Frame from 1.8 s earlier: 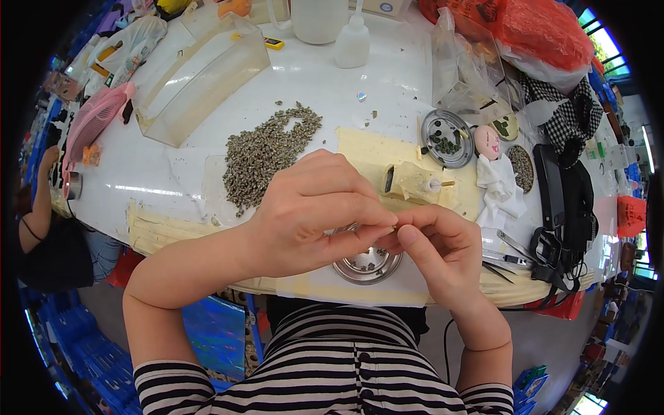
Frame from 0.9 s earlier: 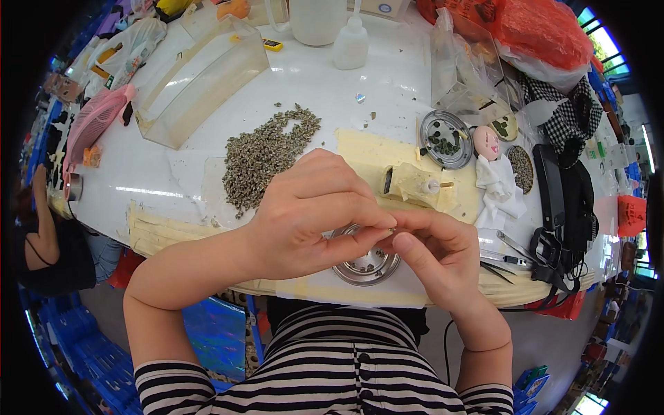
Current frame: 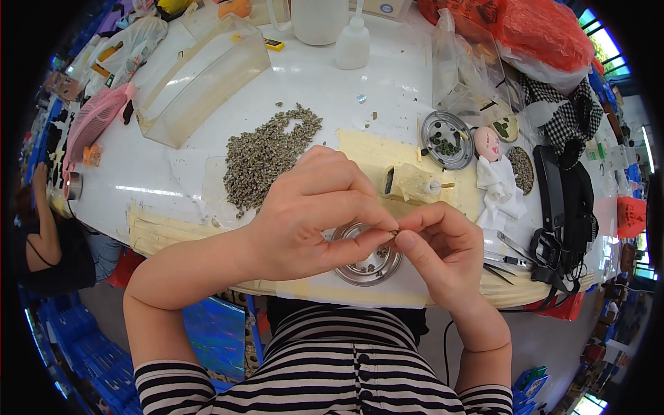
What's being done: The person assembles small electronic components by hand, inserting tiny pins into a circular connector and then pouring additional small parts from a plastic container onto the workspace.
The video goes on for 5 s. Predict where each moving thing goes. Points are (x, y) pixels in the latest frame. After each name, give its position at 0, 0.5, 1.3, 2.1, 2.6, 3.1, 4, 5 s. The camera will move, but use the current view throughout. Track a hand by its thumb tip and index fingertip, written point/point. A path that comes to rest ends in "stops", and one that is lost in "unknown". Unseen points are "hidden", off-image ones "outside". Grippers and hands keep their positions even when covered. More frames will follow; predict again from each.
tiny gray metal component: hidden hidden hidden (368, 207) (386, 226) (393, 230) (386, 221) hidden
left hand: (371, 232)/(386, 223) (374, 232)/(387, 225) (263, 145)/(266, 136) (350, 205)/(358, 195) (372, 231)/(404, 185) (371, 235)/(384, 223) (368, 224)/(377, 214) (290, 125)/(288, 118)
right hand: (397, 241)/(394, 224) (404, 236)/(395, 223) (419, 234)/(407, 234) (394, 236)/(384, 222) (389, 236)/(385, 227) (392, 236)/(387, 227) (398, 235)/(387, 217) (407, 237)/(393, 227)

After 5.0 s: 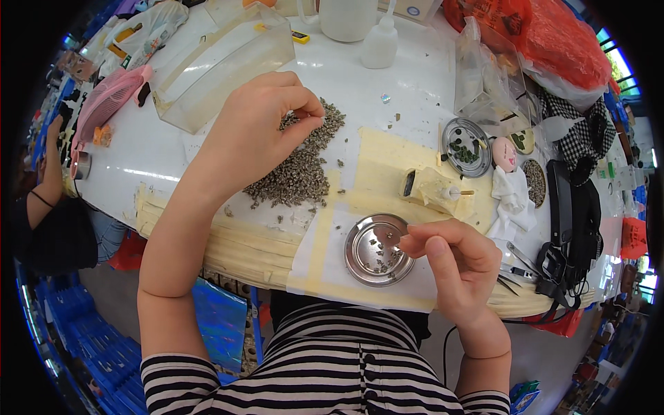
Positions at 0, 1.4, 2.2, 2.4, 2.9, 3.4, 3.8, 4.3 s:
tiny gray metal component: hidden hidden hidden hidden (399, 194) (407, 229) stops
left hand: (313, 119)/(312, 111) (332, 112)/(333, 105) (332, 116)/(330, 109) (332, 111)/(327, 105) (391, 201)/(406, 191) (393, 241)/(416, 225) (392, 247)/(414, 230) (391, 241)/(401, 229)

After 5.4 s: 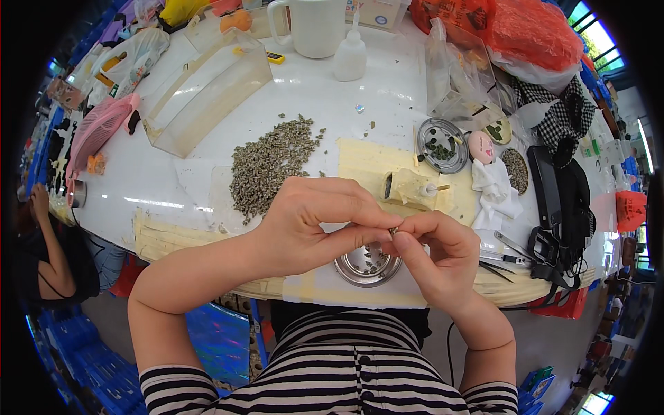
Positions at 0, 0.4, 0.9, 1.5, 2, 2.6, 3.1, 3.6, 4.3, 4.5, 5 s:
thin wooden applicator stick: (442, 187) (442, 187) (442, 187) (442, 187) (442, 187) (438, 188) (455, 226) (440, 233) (439, 233) (439, 233) (446, 236)
tiny gray metal component: (394, 230) (393, 231) (394, 234) (392, 243) (394, 248) (384, 214) (387, 216) (391, 224) stops
left hand: (377, 239)/(397, 223) (376, 235)/(394, 220) (376, 239)/(400, 219) (376, 247)/(385, 232) (378, 250)/(388, 238) (372, 223)/(380, 209) (371, 229)/(382, 213) (373, 239)/(385, 225) unknown
right hand: (394, 239)/(391, 232) (392, 241)/(389, 230) (392, 240)/(392, 232) (395, 243)/(393, 240) (397, 242)/(398, 241) (444, 190)/(450, 177) (456, 224)/(460, 213) (445, 234)/(446, 221) (441, 237)/(444, 223) (440, 236)/(444, 221) (450, 237)/(455, 222)

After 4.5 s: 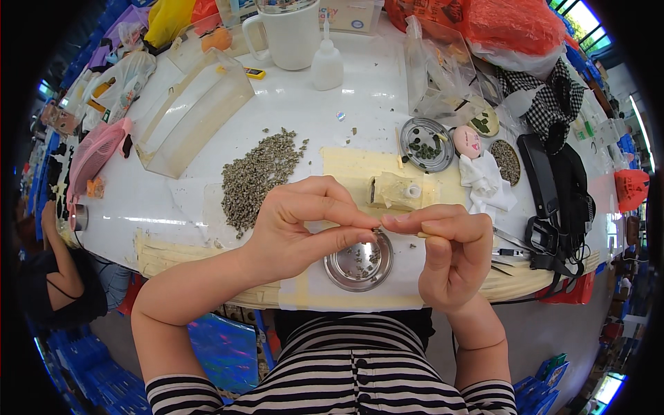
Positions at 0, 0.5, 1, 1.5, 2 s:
thin wooden applicator stick: (421, 234) (428, 237) (425, 193) stops
tiny gray metal component: (376, 229) (376, 228) (372, 230) (384, 254) (382, 252)
left hand: (361, 243)/(371, 229) (360, 243)/(371, 229) (361, 246)/(368, 230) (364, 259)/(379, 249) (360, 253)/(377, 247)
right hand: (423, 238)/(426, 222) (433, 237)/(437, 221) (441, 195)/(457, 178) (387, 258)/(377, 246) (389, 257)/(384, 244)

